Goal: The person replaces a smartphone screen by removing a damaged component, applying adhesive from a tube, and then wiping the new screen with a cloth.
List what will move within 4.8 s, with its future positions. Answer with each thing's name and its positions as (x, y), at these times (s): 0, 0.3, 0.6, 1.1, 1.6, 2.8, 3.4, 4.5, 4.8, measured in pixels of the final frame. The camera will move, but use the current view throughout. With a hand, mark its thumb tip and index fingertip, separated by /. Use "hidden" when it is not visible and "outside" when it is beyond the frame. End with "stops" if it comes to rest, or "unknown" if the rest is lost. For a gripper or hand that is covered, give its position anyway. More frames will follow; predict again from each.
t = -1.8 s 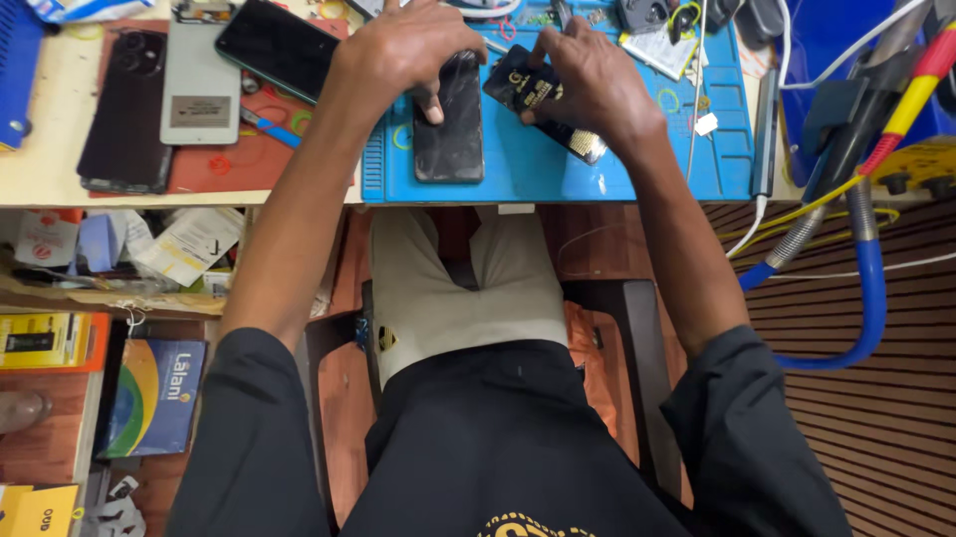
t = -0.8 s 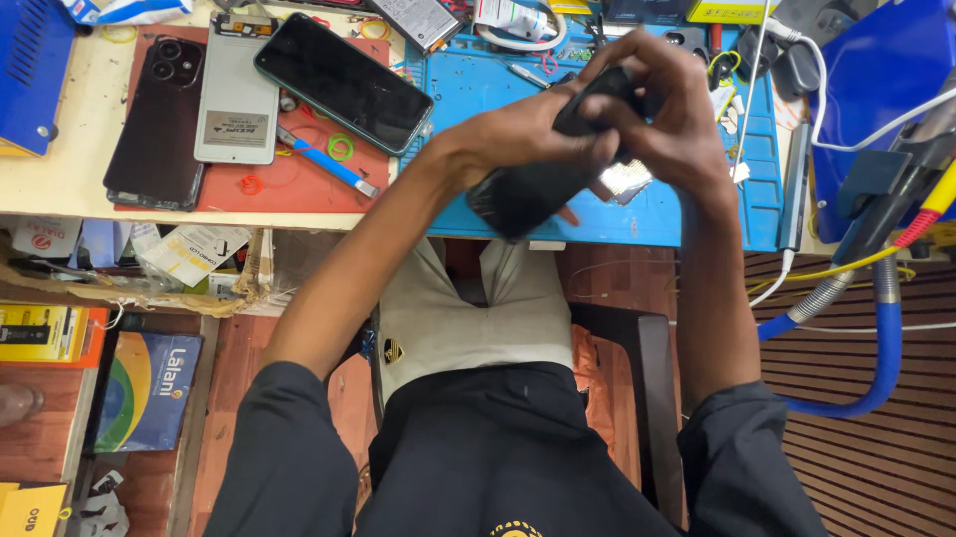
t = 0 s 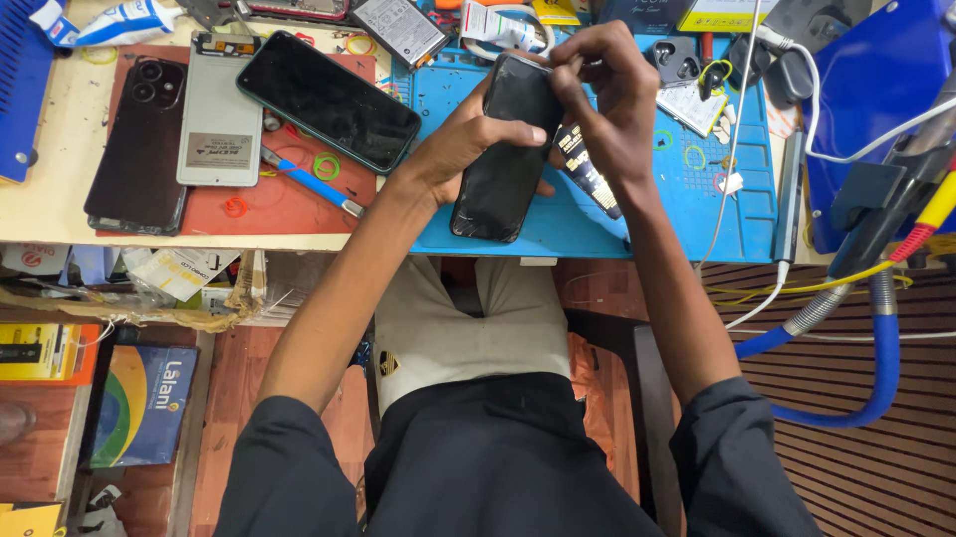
black smartphone with cracked screen: (505, 149) (505, 147) (507, 150) (506, 151) (506, 151) (503, 153) (496, 174) (514, 96) (516, 98)
left hand: (537, 136)/(549, 64) (531, 137)/(554, 57) (535, 146)/(555, 59) (537, 149)/(554, 63) (537, 146)/(549, 61) (535, 142)/(542, 64) (469, 40)/(543, 59) (550, 110)/(554, 46) (551, 111)/(558, 47)
right hand: (556, 71)/(560, 62) (559, 89)/(580, 75) (556, 90)/(573, 79) (556, 81)/(568, 71) (557, 78)/(563, 66) (556, 70)/(560, 69) (506, 153)/(508, 55) (543, 85)/(569, 71) (544, 77)/(567, 67)

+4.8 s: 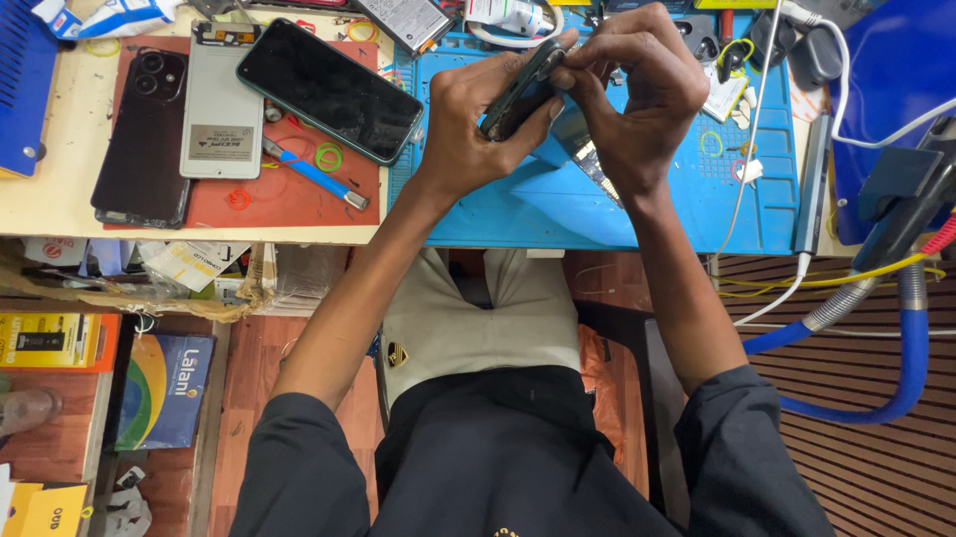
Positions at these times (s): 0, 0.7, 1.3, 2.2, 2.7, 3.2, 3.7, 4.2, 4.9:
left hand: (560, 103)/(567, 35) (556, 102)/(552, 39) (551, 87)/(542, 42) (557, 61)/(524, 10) (562, 97)/(535, 4) (564, 89)/(536, 6) stops
right hand: (553, 67)/(576, 56) (560, 58)/(579, 37) (547, 48)/(557, 47) (551, 43)/(556, 33) (554, 35)/(558, 24) (563, 40)/(561, 25) (566, 33)/(563, 28) (567, 51)/(564, 32) (563, 38)/(561, 30)

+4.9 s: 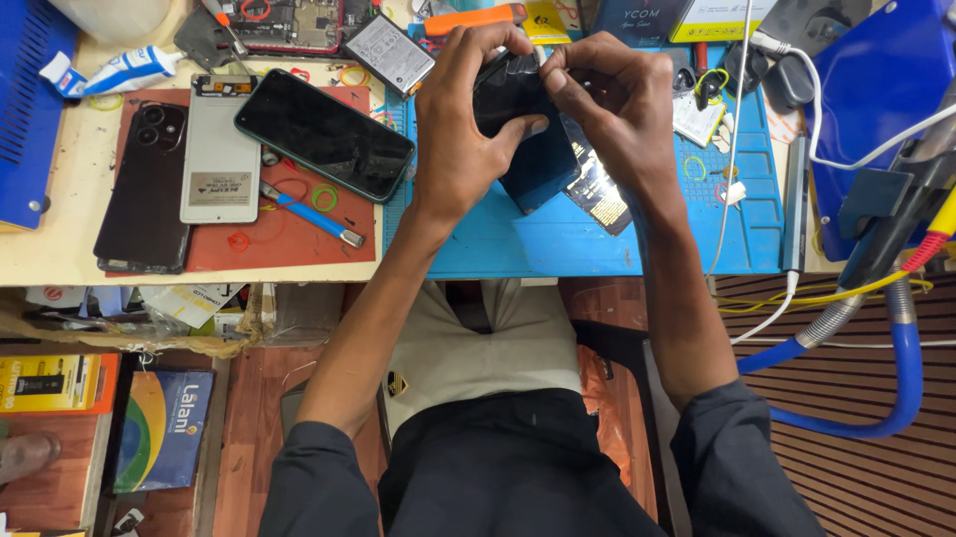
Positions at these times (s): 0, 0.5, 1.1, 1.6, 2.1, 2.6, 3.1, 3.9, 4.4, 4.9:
right hand: (547, 77)/(546, 70) (549, 77)/(551, 76) (548, 73)/(547, 67) (551, 82)/(551, 74) (552, 86)/(550, 79) (551, 87)/(552, 77) (549, 75)/(545, 68) (554, 67)/(552, 67) (559, 71)/(557, 72) (564, 69)/(565, 72)

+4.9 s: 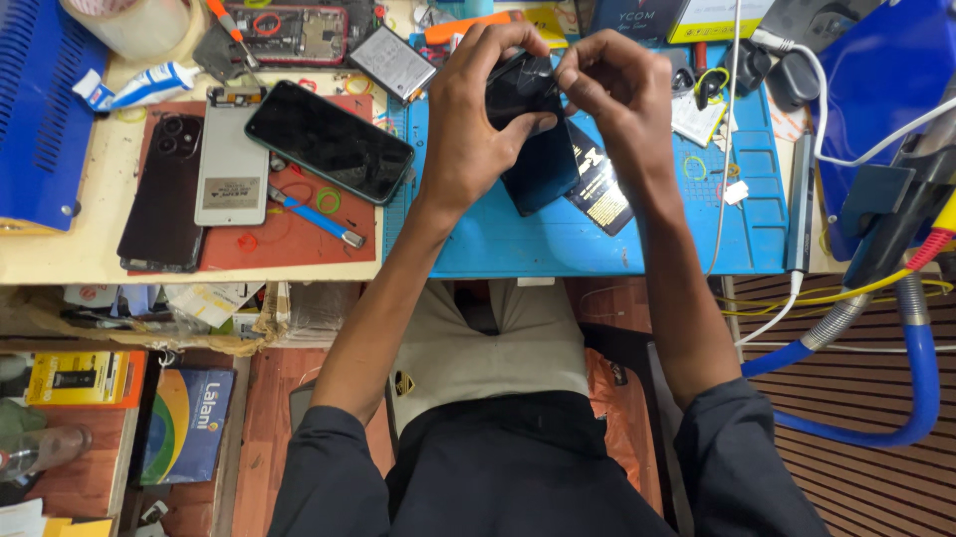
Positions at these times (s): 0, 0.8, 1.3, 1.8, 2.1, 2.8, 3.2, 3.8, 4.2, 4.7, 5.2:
black smartphone with cracked screen: (532, 131) (536, 134) (531, 116) (520, 136) (515, 141) (517, 145) (519, 144) (521, 143) (517, 140) (510, 152) (509, 153)
left hand: (558, 120)/(533, 49) (563, 113)/(550, 47) (568, 110)/(557, 35) (573, 126)/(542, 68) (572, 142)/(540, 80) (573, 148)/(543, 85) (573, 146)/(545, 81) (572, 145)/(546, 80) (569, 141)/(541, 74) (401, 55)/(520, 72) (404, 50)/(518, 74)
right hand: (563, 75)/(565, 78) (553, 64)/(566, 56) (561, 60)/(568, 62) (558, 60)/(562, 64) (559, 70)/(561, 77) (559, 76)/(565, 83) (561, 73)/(568, 79) (565, 76)/(571, 80) (551, 66)/(560, 66) (535, 72)/(545, 71) (537, 71)/(546, 72)

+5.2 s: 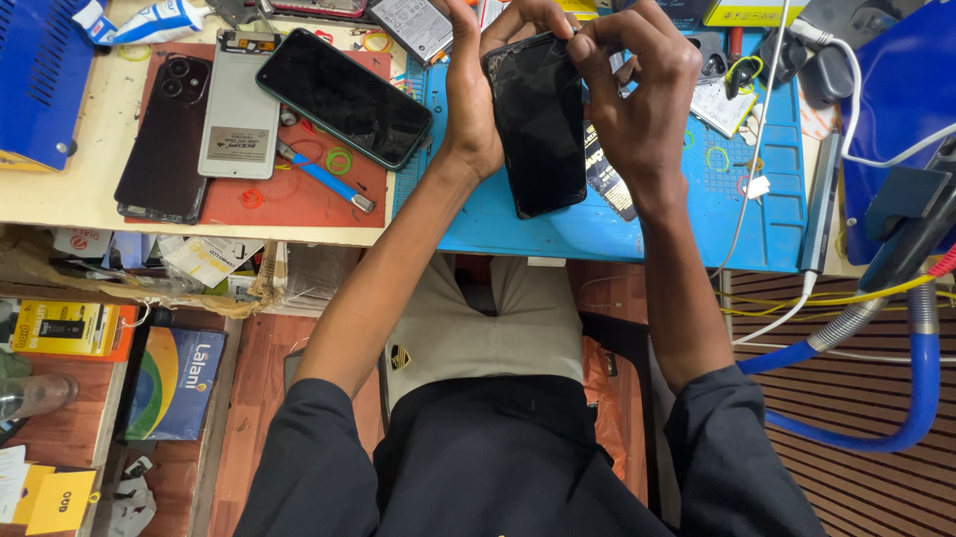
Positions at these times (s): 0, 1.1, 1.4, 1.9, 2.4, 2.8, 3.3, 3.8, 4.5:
left hand: (437, 2)/(556, 39) (467, 2)/(555, 42) (549, 36)/(557, 40) (557, 43)/(555, 39) stops
right hand: (577, 37)/(585, 40) (573, 36)/(585, 50) (582, 40)/(582, 57) (576, 47)/(575, 53) (572, 48)/(574, 56) (570, 50)/(574, 58) (572, 50)/(573, 60) (570, 50)/(573, 60) (565, 54)/(568, 62)

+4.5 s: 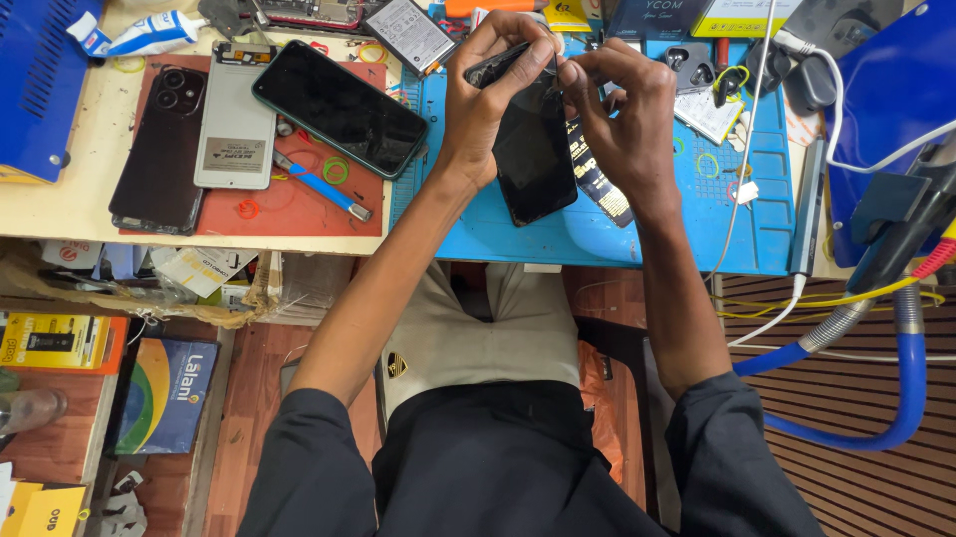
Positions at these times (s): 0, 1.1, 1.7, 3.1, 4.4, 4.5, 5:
black smartphone with cracked screen: (529, 134) (420, 196) (454, 209) (510, 148) stops
yellow-green plastic sheet: hidden hidden hidden (609, 111) (592, 130) (592, 132) (582, 141)
left hand: (547, 53)/(539, 49) (460, 132)/(456, 134) (507, 169)/(509, 161) (533, 43)/(568, 70) (541, 65)/(532, 54) (539, 65)/(532, 55) (530, 66)/(527, 50)
right hand: (557, 62)/(560, 70) (491, 137)/(494, 116) (493, 142)/(490, 116) (603, 76)/(615, 64) (568, 155)/(600, 75) (568, 159)/(600, 70) (557, 169)/(588, 83)

